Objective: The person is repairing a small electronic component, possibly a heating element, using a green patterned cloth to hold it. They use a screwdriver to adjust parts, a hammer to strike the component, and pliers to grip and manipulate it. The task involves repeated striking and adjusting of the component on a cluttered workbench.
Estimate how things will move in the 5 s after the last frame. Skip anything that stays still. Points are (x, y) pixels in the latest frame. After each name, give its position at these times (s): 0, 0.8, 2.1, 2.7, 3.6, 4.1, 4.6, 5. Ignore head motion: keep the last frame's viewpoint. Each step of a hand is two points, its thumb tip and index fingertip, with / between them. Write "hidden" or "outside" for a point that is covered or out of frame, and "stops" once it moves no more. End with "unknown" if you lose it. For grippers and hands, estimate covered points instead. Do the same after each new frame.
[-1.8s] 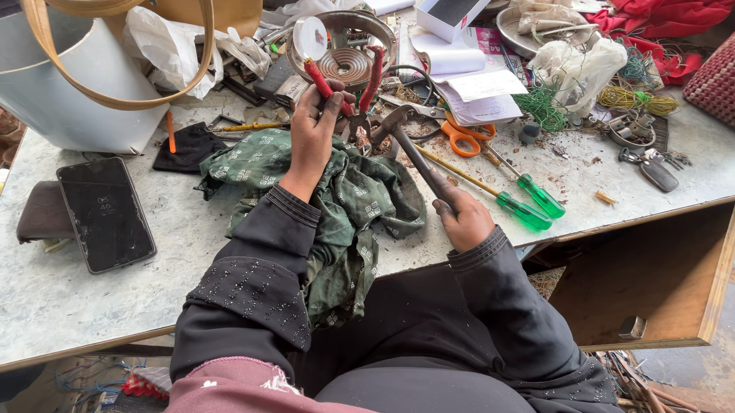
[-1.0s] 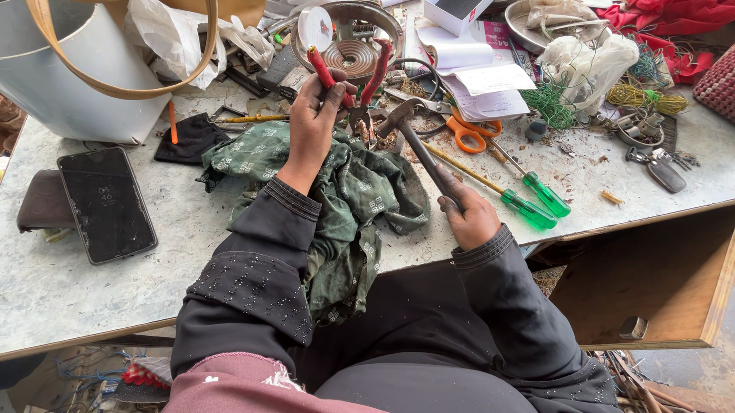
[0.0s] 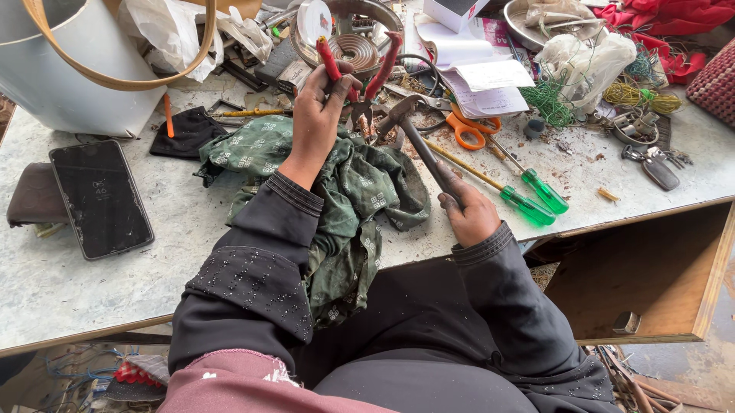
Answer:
red-handled pliers: (359, 88) (363, 89) (349, 91) (358, 92) (348, 83) (385, 77) (416, 53) (449, 53)
claw hammer with dark handle: (427, 155) (432, 153) (482, 83) (482, 94) (471, 153) (508, 146) stops
left hand: (348, 78)/(351, 69) (348, 77)/(351, 70) (351, 76)/(352, 72) (353, 76)/(352, 74) (352, 82)/(349, 67) (369, 108)/(377, 80) (365, 103)/(366, 74) (379, 138)/(366, 112)
right hand: (440, 197)/(444, 165) (443, 198)/(446, 163) (493, 147)/(498, 112) (491, 158)/(504, 117) (487, 142)/(491, 112) (431, 62)/(378, 94) (434, 84)/(409, 67) (445, 87)/(438, 64)

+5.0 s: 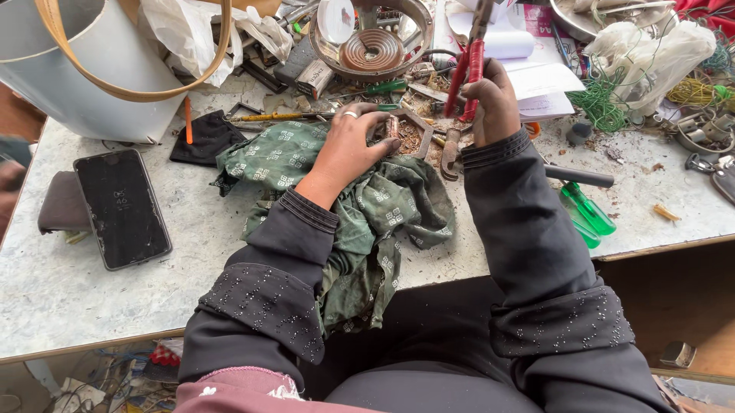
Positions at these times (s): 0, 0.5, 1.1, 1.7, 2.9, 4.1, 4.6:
red-handled pliers: (472, 57) (435, 90) (435, 109) (461, 109) stops
small copper coil component: (389, 127) (388, 125) (377, 116) (389, 118) (380, 118) (383, 117) (377, 115)
left hand: (395, 145)/(383, 115) (402, 146)/(390, 105) (394, 133)/(386, 103) (400, 136)/(391, 104) (393, 128)/(386, 108) (395, 125)/(389, 105) (387, 125)/(385, 105)
right hand: (472, 89)/(465, 60) (439, 128)/(451, 115) (437, 129)/(448, 115) (396, 124)/(402, 114) (355, 254)/(332, 222) (676, 238)/(661, 219) (402, 98)/(403, 90)

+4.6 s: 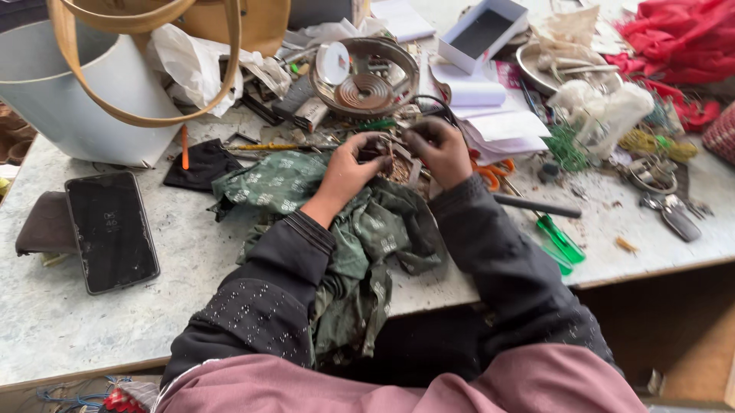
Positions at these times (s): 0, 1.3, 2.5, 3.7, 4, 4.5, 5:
left hand: (389, 158)/(386, 139) (394, 162)/(395, 142) (395, 152)/(389, 144) (391, 145)/(391, 140) (385, 142)/(387, 139) (377, 135)/(379, 134) (382, 139)/(377, 129)
right hand: (405, 134)/(406, 128) (412, 146)/(405, 138) (391, 172)/(398, 141) (399, 165)/(397, 138) (398, 165)/(398, 137) (391, 166)/(400, 133) (393, 160)/(400, 136)

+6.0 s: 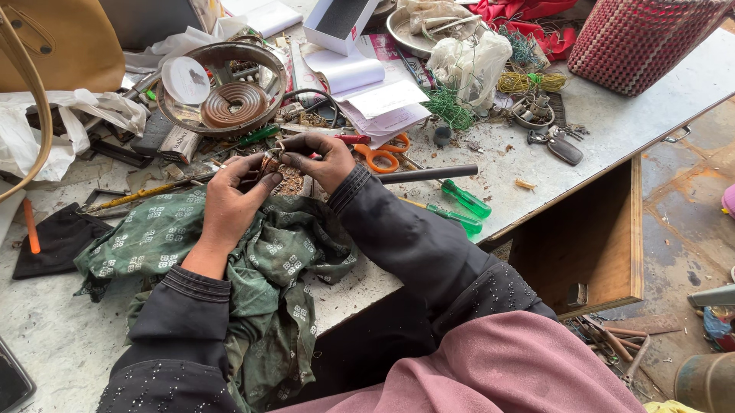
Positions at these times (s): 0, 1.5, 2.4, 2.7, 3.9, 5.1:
left hand: (278, 177)/(272, 158) (275, 170)/(282, 159) (270, 164)/(278, 155) (268, 161)/(268, 152) (278, 167)/(268, 158) (285, 172)/(267, 160)
right hand: (286, 161)/(283, 146) (292, 150)/(289, 135) (294, 159)/(290, 148) (282, 169)/(283, 158) stops

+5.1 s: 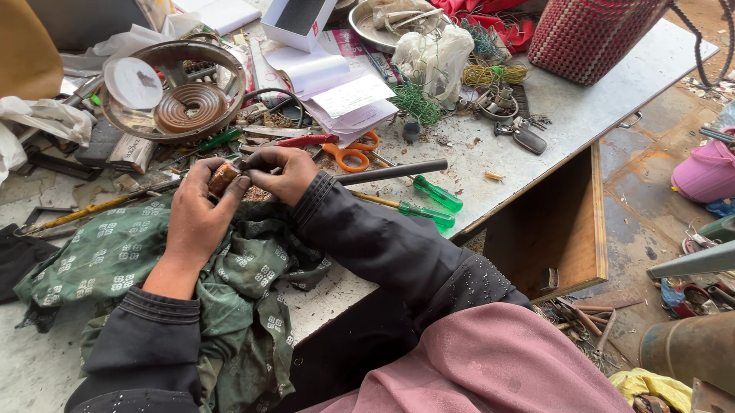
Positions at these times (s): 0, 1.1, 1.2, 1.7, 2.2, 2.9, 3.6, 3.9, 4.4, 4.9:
small copper coil component: (224, 178) (225, 180) (226, 179) (230, 181) (236, 192) (225, 180) (221, 186) (229, 188) (224, 193) (240, 187)
left hand: (246, 180)/(226, 168) (243, 182)/(230, 172) (245, 185)/(235, 173) (247, 187)/(238, 173) (259, 195)/(243, 186) (229, 172)/(228, 175) (234, 174)/(228, 181) (222, 171)/(226, 193) (202, 175)/(224, 192) (239, 182)/(239, 199)
right hand: (251, 177)/(247, 166) (247, 178)/(249, 166) (246, 180)/(245, 164) (249, 177)/(239, 163) (250, 180)/(244, 169) (236, 188)/(237, 168) (244, 192)/(249, 184) (241, 195)/(239, 192) (249, 187)/(237, 187) (251, 168)/(246, 168)

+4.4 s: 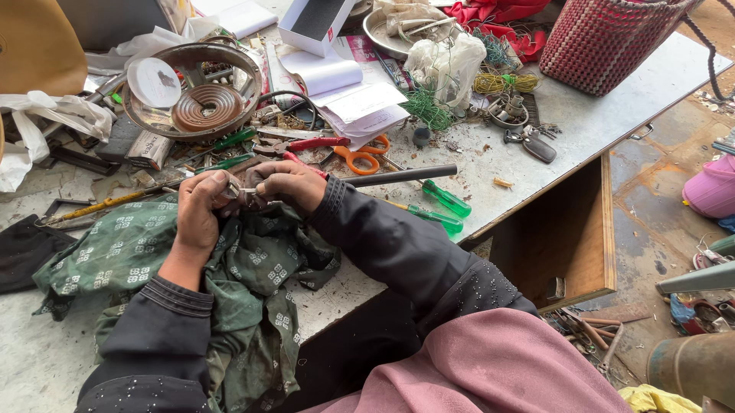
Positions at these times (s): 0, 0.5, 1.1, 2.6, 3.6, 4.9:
claw hammer with dark handle: (384, 178) (384, 178) (384, 178) (368, 191) (360, 177) (292, 149)
small copper coil component: (238, 193) (253, 188) (219, 162) (243, 175) (262, 176) (254, 174)
left hand: (218, 175)/(238, 193) (253, 183)/(252, 199) (231, 161)/(227, 153) (254, 187)/(242, 158) (255, 191)/(249, 174) (253, 190)/(234, 158)
right hand: (262, 188)/(250, 188) (264, 169)/(260, 169) (304, 135)/(298, 105) (372, 189)/(366, 168) (388, 179)/(385, 154) (355, 145)/(354, 115)

